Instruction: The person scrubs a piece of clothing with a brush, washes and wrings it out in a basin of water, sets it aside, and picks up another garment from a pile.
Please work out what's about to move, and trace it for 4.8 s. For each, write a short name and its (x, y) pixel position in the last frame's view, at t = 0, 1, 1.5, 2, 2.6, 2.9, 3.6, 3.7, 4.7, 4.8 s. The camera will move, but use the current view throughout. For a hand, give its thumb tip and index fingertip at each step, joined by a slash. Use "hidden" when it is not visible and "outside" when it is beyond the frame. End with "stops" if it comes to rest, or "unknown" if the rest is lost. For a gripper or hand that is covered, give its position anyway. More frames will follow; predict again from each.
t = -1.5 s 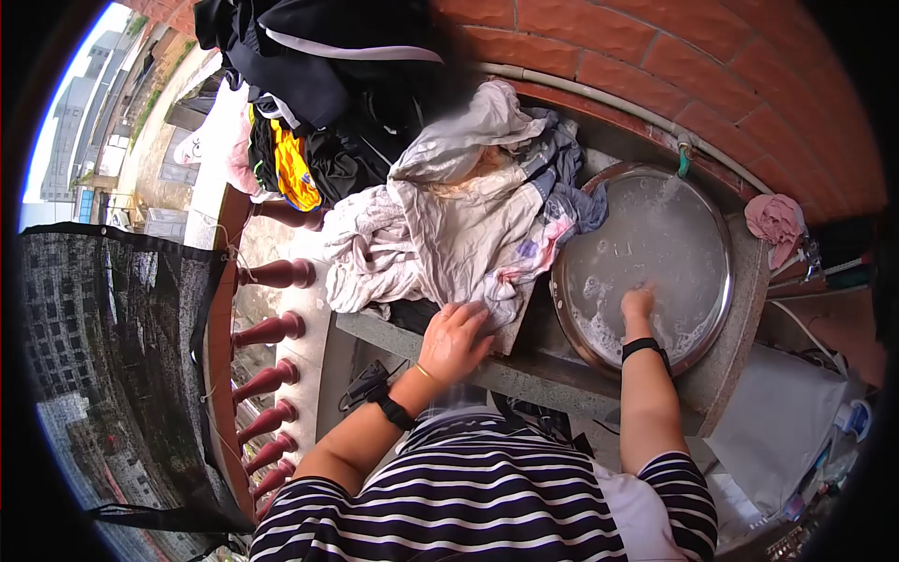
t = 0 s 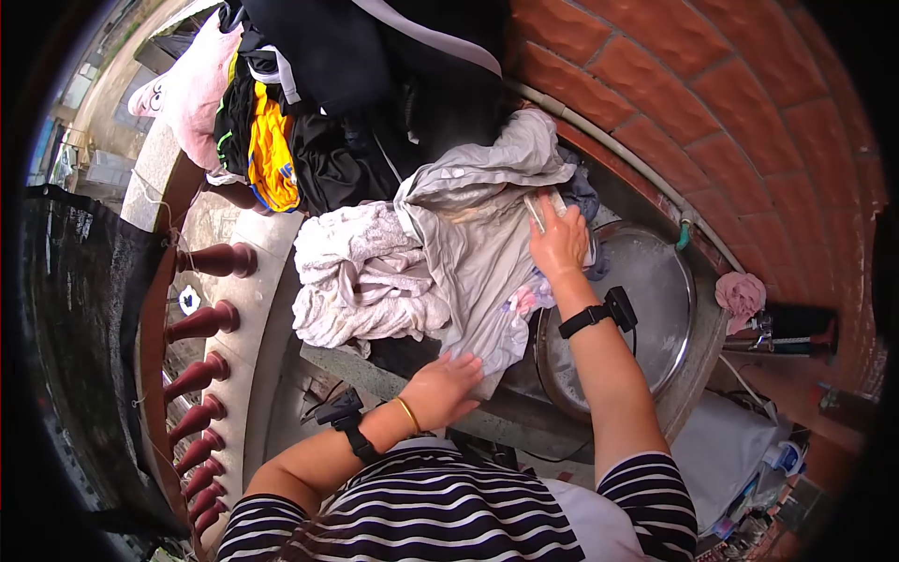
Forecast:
white scrub brush: (542, 209) (576, 210) (430, 349) (499, 279) (631, 339) (579, 323) (483, 288) (538, 207) (544, 292) (477, 367)
white and blue-grey printed garment: (492, 246) (493, 246) (489, 255) (491, 244) (495, 245) (489, 262) (470, 241) (472, 245) (488, 272) (497, 277)
left hand: (475, 403)/(481, 370) (506, 369)/(507, 353) (361, 358)/(362, 355) (365, 360)/(368, 357) (525, 336)/(534, 323) (448, 347)/(456, 345) (421, 381)/(426, 376) (423, 380)/(428, 373) (501, 404)/(512, 383) (463, 396)/(462, 373)
right hand: (539, 222)/(543, 187) (562, 215)/(580, 183) (440, 353)/(421, 326) (501, 299)/(493, 259) (625, 329)/(643, 336) (575, 326)/(574, 309) (485, 306)/(468, 274) (532, 212)/(535, 182) (532, 307)/(537, 270) (482, 382)/(459, 360)

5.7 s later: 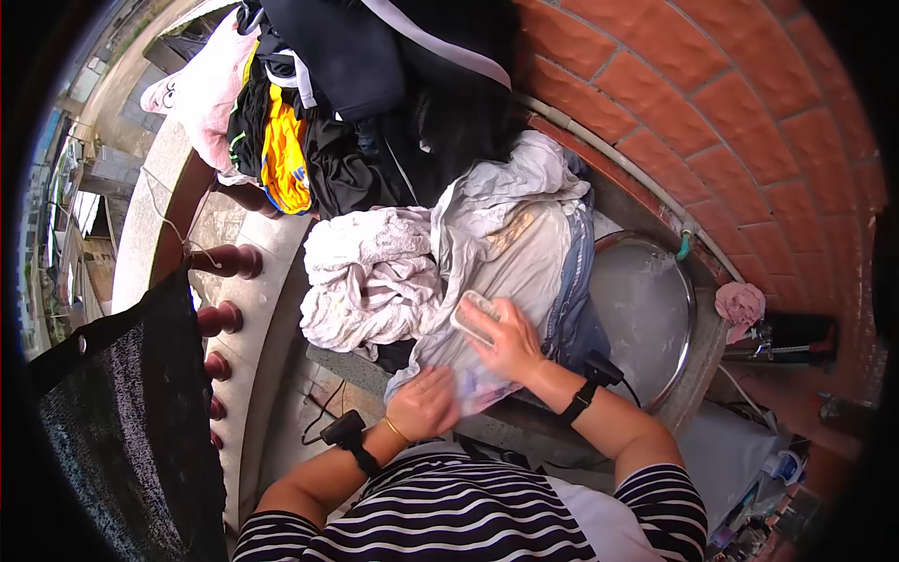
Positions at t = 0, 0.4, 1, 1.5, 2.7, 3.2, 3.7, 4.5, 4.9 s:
white scrub brush: (476, 316) (503, 283) (457, 356) (473, 323) (539, 343) (456, 354) (456, 336) (532, 263) (579, 219)
white and blue-grey printed garment: (513, 260) (513, 257) (519, 267) (519, 261) (524, 281) (522, 260) (524, 265) stops
left hand: (453, 397)/(455, 380) (454, 399)/(454, 380) (442, 396)/(448, 383) (446, 391)/(448, 377) (447, 385)/(431, 354) (441, 373)/(434, 358) (442, 378)/(439, 378) (440, 377)/(439, 381) (447, 381)/(436, 379)
right hand: (471, 336)/(462, 304) (501, 301)/(497, 268) (469, 358)/(445, 332) (483, 339)/(459, 313) (523, 359)/(534, 324) (467, 363)/(443, 336) (464, 355)/(438, 330) (522, 277)/(528, 243) (571, 227)/(588, 202)

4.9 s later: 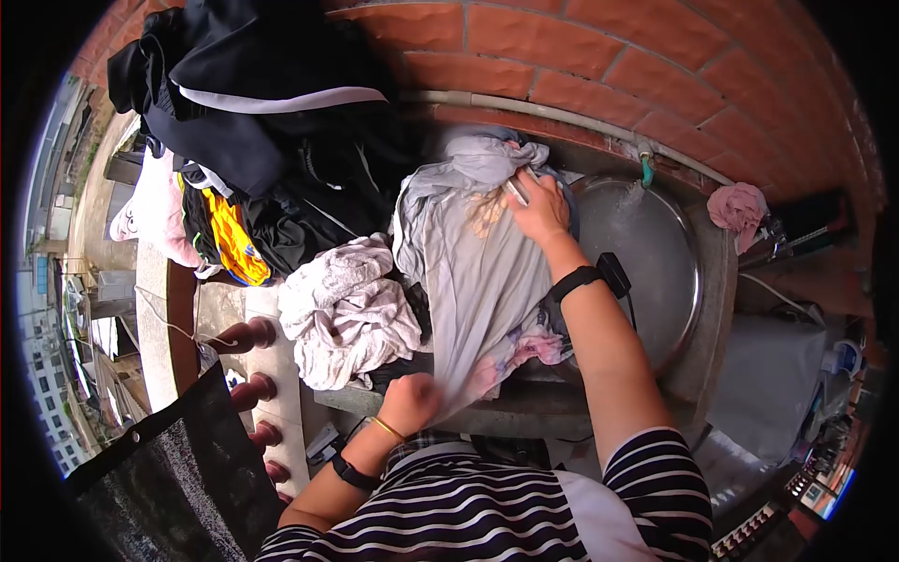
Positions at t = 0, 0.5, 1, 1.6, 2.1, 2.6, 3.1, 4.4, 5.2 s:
white scrub brush: (523, 187) (562, 224) (487, 211) (481, 178) (579, 265) (632, 321) (485, 339) (468, 307) (431, 187)
white and blue-grey printed garment: (480, 260) (491, 272) (465, 294) (465, 287) (486, 278) (499, 275) (479, 267) (474, 261) (457, 286)
left hand: (440, 388)/(431, 389) (443, 283)/(453, 265) (410, 400)/(406, 376) (414, 399)/(410, 378) (444, 251)/(431, 240) (469, 307)/(465, 285) (456, 392)/(457, 384) (433, 372)/(423, 368) (426, 376)/(411, 388)
right hand: (518, 198)/(525, 166) (552, 223)/(576, 201) (489, 230)/(478, 198) (484, 190)/(490, 160) (568, 252)/(576, 237) (628, 307)/(645, 293) (484, 357)/(465, 330) (437, 260)/(432, 245) (433, 198)/(415, 170)

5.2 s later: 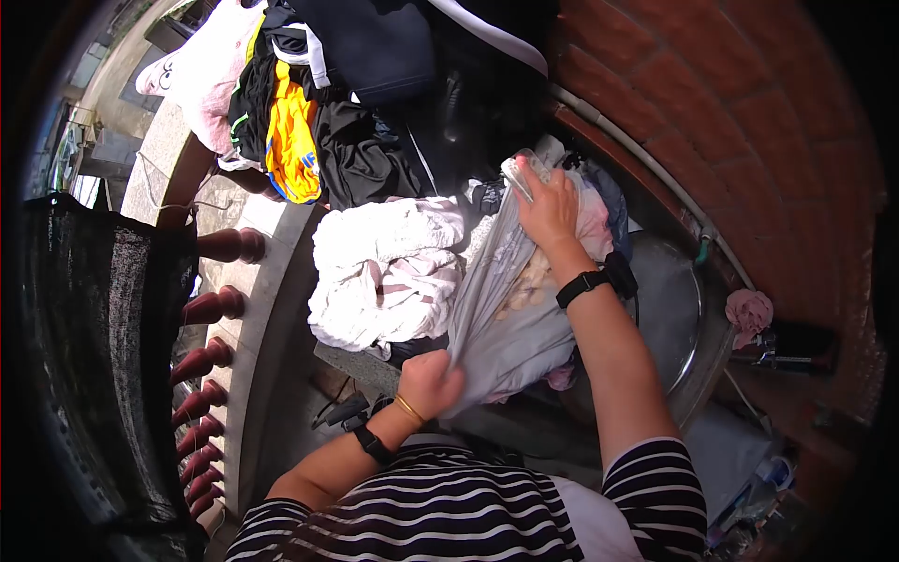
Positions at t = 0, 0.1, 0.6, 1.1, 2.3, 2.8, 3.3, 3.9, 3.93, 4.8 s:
white scrub brush: (521, 178) (504, 229) (495, 272) (494, 306) (585, 258) (575, 305) (539, 241) (484, 332) (503, 304) (596, 224)
white and blue-grey printed garment: (523, 288) (530, 279) (543, 275) (550, 270) (536, 288) (536, 312) (533, 299) (548, 292) (546, 290) (544, 308)
left hand: (456, 366)/(437, 374) (458, 368)/(439, 376) (457, 369)/(440, 375) (459, 371)/(440, 378) (516, 223)/(503, 240) (458, 356)/(450, 360) (458, 357)/(444, 362) (459, 363)/(440, 368) (459, 362)/(441, 367) (468, 347)/(442, 349)
right hand: (523, 190)/(519, 157) (498, 248)/(490, 211) (484, 290)/(485, 249) (492, 327)/(483, 289) (568, 255)/(603, 236) (555, 305)/(581, 274) (519, 243)/(536, 206) (482, 326)/(480, 289) (498, 301)/(500, 264) (662, 311)/(656, 318)

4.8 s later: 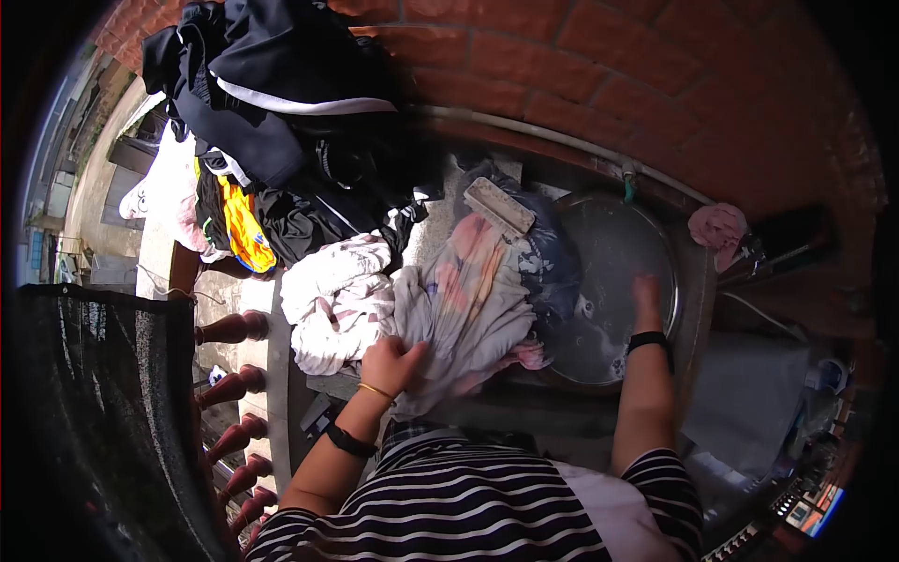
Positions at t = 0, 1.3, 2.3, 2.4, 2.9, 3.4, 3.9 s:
white scrub brush: (499, 207) (451, 226) (534, 182) (548, 195) (478, 203) (466, 198) (501, 196)
white and blue-grey printed garment: (478, 295) (468, 292) (451, 277) (451, 263) (460, 263) (454, 268) (462, 265)
left hand: (420, 348)/(399, 355) (473, 382)/(451, 381) (369, 194)/(355, 222) (325, 141)/(314, 170) (452, 377)/(454, 355) (447, 372)/(452, 355) (448, 369)/(449, 355)
right hand: (634, 263)/(632, 272) (449, 246)/(436, 218) (521, 180)/(535, 158) (537, 191)/(552, 169) (476, 218)/(469, 188) (465, 211)/(456, 181) (499, 208)/(496, 176)

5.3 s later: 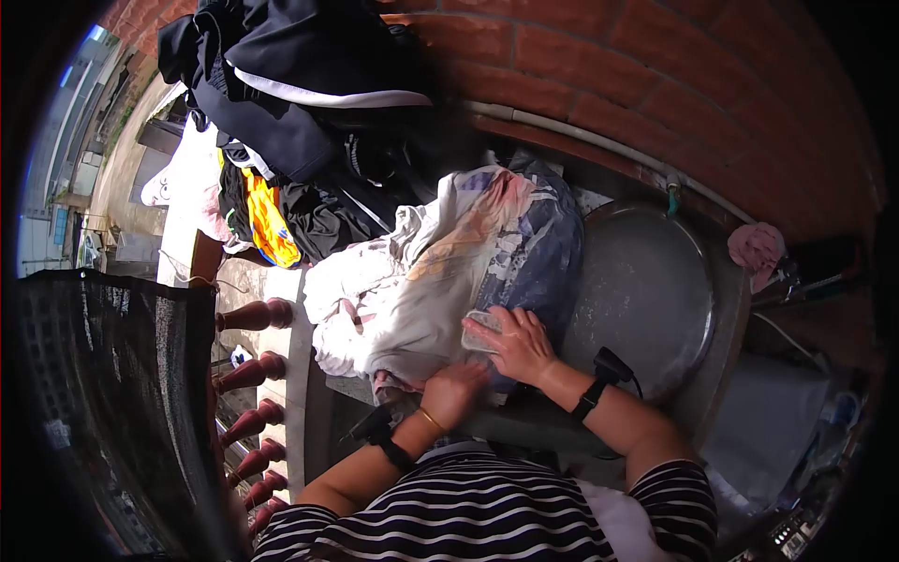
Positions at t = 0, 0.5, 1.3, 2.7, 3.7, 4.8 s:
white scrub brush: (483, 332) (475, 317) (526, 189) (494, 249) (525, 215) (587, 299)
white and blue-grey printed garment: (475, 274) (471, 269) (472, 277) (454, 284) (465, 295) (471, 288)
left hand: (479, 385)/(486, 369) (475, 381)/(484, 368) (512, 381)/(496, 358) (439, 397)/(443, 392) (437, 226)/(422, 202) (469, 379)/(495, 350)
right hand: (494, 343)/(472, 314) (485, 331)/(456, 308) (516, 192)/(526, 164) (495, 265)/(478, 236) (513, 209)/(557, 192) (590, 279)/(586, 273)

